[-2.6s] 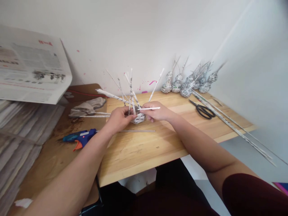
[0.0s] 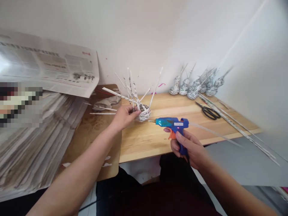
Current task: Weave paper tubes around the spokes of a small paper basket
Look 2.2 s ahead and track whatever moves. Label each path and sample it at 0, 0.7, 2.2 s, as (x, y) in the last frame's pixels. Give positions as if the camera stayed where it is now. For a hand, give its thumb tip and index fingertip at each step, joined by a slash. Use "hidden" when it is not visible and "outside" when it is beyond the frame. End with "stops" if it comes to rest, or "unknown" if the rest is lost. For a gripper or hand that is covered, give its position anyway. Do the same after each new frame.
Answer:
blue hot glue gun: (175, 127) (165, 121) (165, 127)
left hand: (141, 112)/(138, 115) (141, 116)/(140, 120) (141, 117)/(141, 120)
right hand: (175, 133)/(168, 133) (159, 128)/(162, 131) (159, 132)/(162, 133)

